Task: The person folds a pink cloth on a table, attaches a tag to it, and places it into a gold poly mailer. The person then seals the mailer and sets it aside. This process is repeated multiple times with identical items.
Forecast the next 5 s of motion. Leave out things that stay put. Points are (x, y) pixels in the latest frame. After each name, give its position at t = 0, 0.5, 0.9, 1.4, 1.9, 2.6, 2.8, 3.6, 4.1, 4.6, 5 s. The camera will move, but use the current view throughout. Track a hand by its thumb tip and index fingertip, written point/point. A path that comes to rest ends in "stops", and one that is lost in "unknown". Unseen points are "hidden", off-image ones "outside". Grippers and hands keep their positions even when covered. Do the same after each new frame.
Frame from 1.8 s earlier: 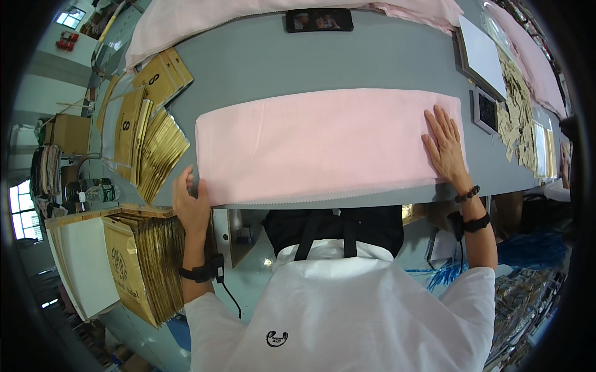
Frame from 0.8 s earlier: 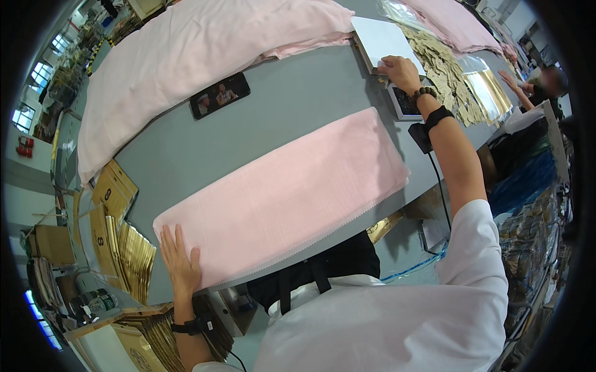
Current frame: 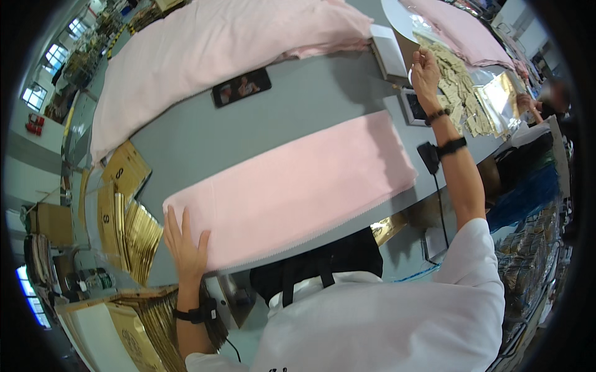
pink cloth: (293, 191) (293, 191) (313, 183) (248, 176) (245, 211) (260, 203) (283, 192) (286, 188) stops
white cardboard sheet: (402, 28) (255, 197) (237, 215) (194, 218) hidden hidden hidden hidden hidden hidden hidden
gold hang tag with string: hidden hidden hidden hidden hidden hidden hidden (440, 110) (414, 81) (318, 183) (318, 183)
left hand: (202, 232)/(187, 211) (209, 225)/(215, 229) (201, 254)/(200, 254) (166, 231)/(191, 224) (179, 233)/(172, 219) (205, 227)/(193, 215) (230, 217)/(216, 200) (230, 214)/(221, 191) (231, 215)/(222, 191) (226, 213)/(216, 191) (223, 214)/(219, 198)
right hand: (415, 60)/(412, 56) (362, 184)/(357, 170) (396, 160)/(404, 153) (230, 235)/(218, 211) (301, 183)/(295, 181) (306, 173)/(303, 155) (319, 170)/(318, 145) (444, 113)/(447, 108) (421, 91)/(419, 86) (367, 149)/(367, 141) (411, 107)/(412, 103)

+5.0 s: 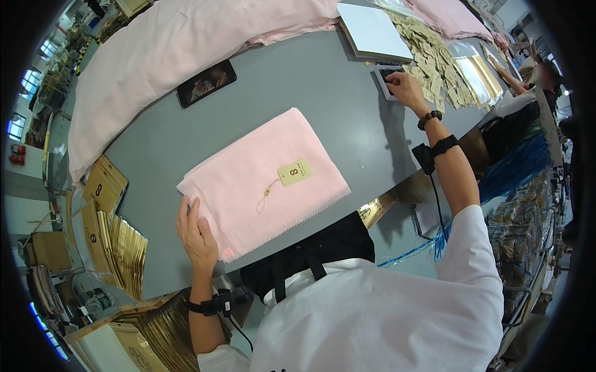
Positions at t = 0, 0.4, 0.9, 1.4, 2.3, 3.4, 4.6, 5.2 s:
gold hang tag with string: (294, 172) (294, 172) (291, 173) (293, 172) (293, 172) (293, 172) (263, 207) (258, 213)
left hand: (201, 217)/(196, 201) (201, 217)/(197, 201) (249, 213)/(250, 206) (274, 226)/(271, 231) (263, 225)/(262, 226) (247, 218)/(247, 216) (227, 258)/(224, 252) (226, 253)/(224, 250)
right hand: (387, 83)/(388, 79) (392, 73)/(391, 74) (300, 169)/(294, 169) (283, 227)/(276, 223) (271, 229)/(272, 222) (264, 203)/(268, 198) (245, 237)/(239, 237) (237, 247)/(235, 246)

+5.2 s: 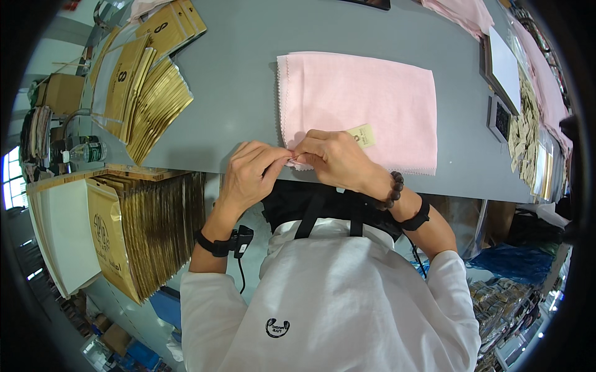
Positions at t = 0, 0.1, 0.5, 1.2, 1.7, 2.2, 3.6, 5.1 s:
pink cloth: (359, 112) (358, 111) (358, 111) (357, 111) (357, 111) (357, 110) (408, 97) (369, 146)
gold hang tag with string: (359, 137) (359, 137) (361, 136) (357, 137) (355, 137) (353, 139) (406, 122) (362, 171)
gold poly mailer with clear window: (116, 80) (116, 80) (116, 80) (116, 80) (116, 80) (116, 80) (213, 77) (270, 52)
left hand: (284, 158)/(285, 153) (282, 155)/(284, 149) (285, 155)/(283, 147) (284, 157)/(287, 157) (285, 159)/(287, 158) (270, 156)/(270, 157) (261, 124)/(256, 125) (296, 108)/(290, 101)
right hand: (302, 158)/(301, 155) (300, 156)/(299, 153) (300, 153)/(298, 148) (300, 161)/(293, 149) (300, 161)/(293, 149) (302, 165)/(290, 157) (272, 130)/(269, 116) (326, 103)/(334, 83)

